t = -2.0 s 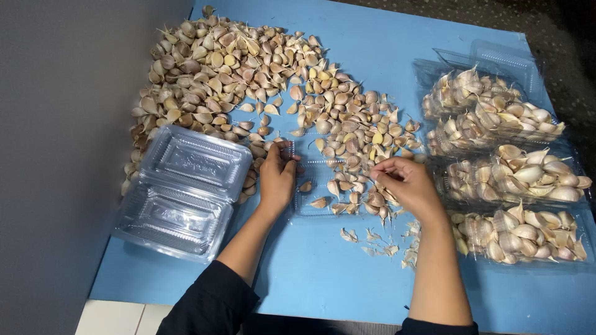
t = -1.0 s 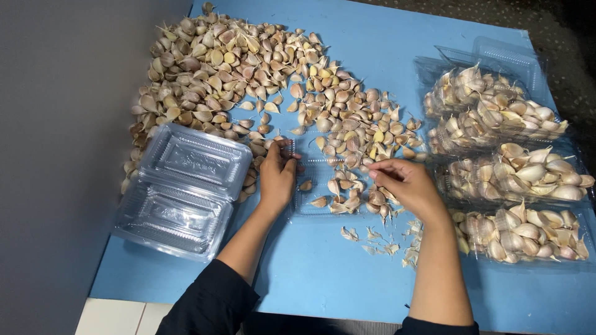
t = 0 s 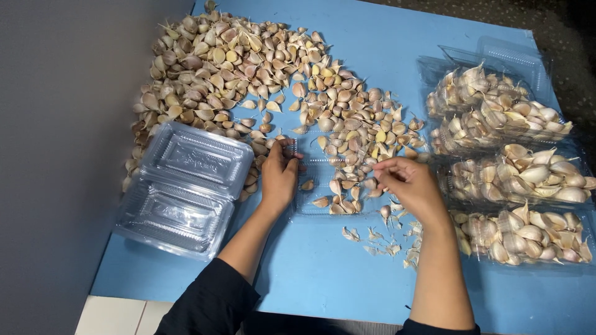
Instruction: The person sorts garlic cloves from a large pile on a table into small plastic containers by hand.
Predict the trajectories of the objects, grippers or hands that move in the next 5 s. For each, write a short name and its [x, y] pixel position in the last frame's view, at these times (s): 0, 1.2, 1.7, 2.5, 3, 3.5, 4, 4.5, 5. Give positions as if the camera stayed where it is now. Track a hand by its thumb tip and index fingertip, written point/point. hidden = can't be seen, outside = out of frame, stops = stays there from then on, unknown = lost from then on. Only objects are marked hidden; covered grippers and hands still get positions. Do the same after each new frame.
tan garlic clove: [374, 194] [374, 194] [374, 194] [374, 194] [383, 189] [386, 190] [364, 180] [339, 192] hidden
right hand: [380, 177]/[373, 167] [386, 171]/[391, 170] [344, 189]/[340, 185] [377, 212]/[374, 187] [377, 197]/[377, 191] [378, 197]/[380, 189] [361, 187]/[353, 174] [349, 194]/[342, 183] [339, 199]/[329, 191]

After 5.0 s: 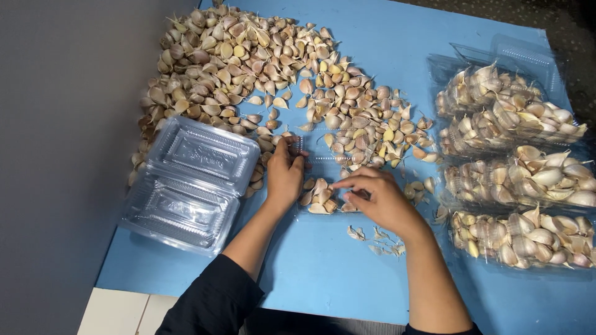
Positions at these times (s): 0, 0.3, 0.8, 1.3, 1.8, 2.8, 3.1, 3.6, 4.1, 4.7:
pointed pinkish garlic clove: [391, 214] [391, 214] [388, 190] hidden hidden hidden hidden hidden hidden hidden
slim cream garlic clove: hidden hidden hidden hidden hidden [387, 175] [386, 173] [381, 174] [355, 185] [354, 186]
right hand: [346, 198]/[335, 190] [398, 201]/[402, 184] [392, 194]/[387, 184] [395, 180]/[396, 175] [417, 180]/[418, 170] [389, 185]/[389, 166] [389, 179]/[387, 167] [382, 175]/[376, 165] [363, 190]/[358, 183] [369, 191]/[361, 188]

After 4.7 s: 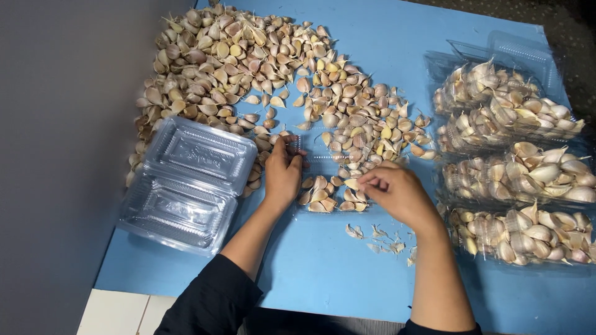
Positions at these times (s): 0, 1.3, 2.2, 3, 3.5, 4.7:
right hand: [366, 189]/[358, 185] [369, 187]/[361, 180] [378, 191]/[378, 184] [384, 177]/[384, 174] [376, 182]/[372, 166] [386, 181]/[387, 174]

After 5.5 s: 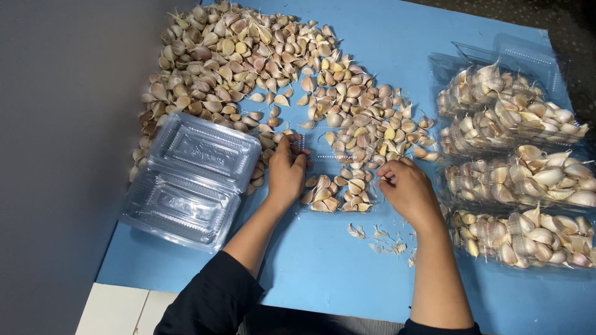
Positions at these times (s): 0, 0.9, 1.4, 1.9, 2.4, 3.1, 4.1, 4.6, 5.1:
white garlic clove: hidden hidden hidden [383, 175] [386, 168] [361, 177] [357, 188] stops
small cream garlic clove: hidden hidden hidden hidden hidden hidden hidden [387, 184] [374, 176]
right hand: [382, 183]/[379, 176] [388, 151]/[400, 133] [403, 183]/[405, 177] [378, 186]/[377, 160] [392, 177]/[390, 164] [368, 187]/[360, 174] [362, 189]/[357, 186] [385, 191]/[384, 183] [375, 183]/[369, 174]

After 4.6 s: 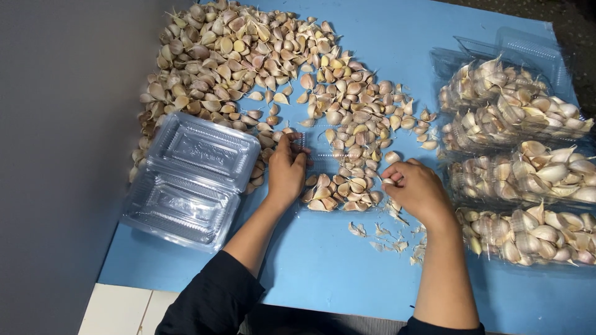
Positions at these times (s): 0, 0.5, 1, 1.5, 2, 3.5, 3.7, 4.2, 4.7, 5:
small cream garlic clove: [388, 181] [374, 174] [352, 175] [351, 179] [351, 179] hidden hidden hidden hidden hidden
right hand: [386, 189]/[385, 181] [376, 181]/[370, 172] [360, 182]/[362, 173] [372, 188]/[363, 190] [367, 188]/[365, 184] [412, 181]/[418, 173] [398, 190]/[400, 179] [383, 206]/[388, 184] [385, 200]/[388, 185] [392, 188]/[389, 178]

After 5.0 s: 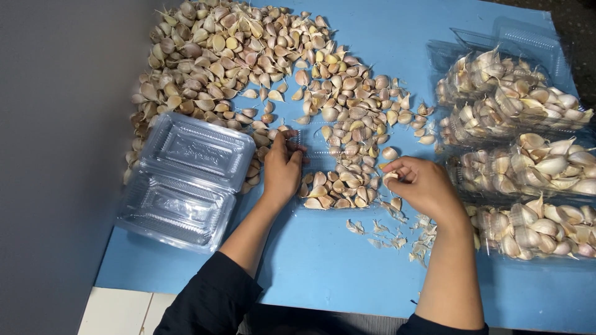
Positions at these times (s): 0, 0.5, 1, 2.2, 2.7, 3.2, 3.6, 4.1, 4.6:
pale garlic clove: [390, 178] [358, 196] [350, 194] [350, 194] [350, 194] [350, 194] [350, 194] [350, 194] hidden
round pale garlic clove: [390, 154] [390, 154] [390, 154] [364, 190] [364, 191] [366, 191] [366, 193] [364, 192] hidden
right hand: [389, 185]/[386, 174] [369, 195]/[367, 187] [400, 169]/[401, 162] [371, 191]/[366, 182] [371, 196]/[368, 183] [371, 204]/[365, 186] [378, 201]/[373, 187] [372, 195]/[367, 188] [357, 196]/[355, 189]

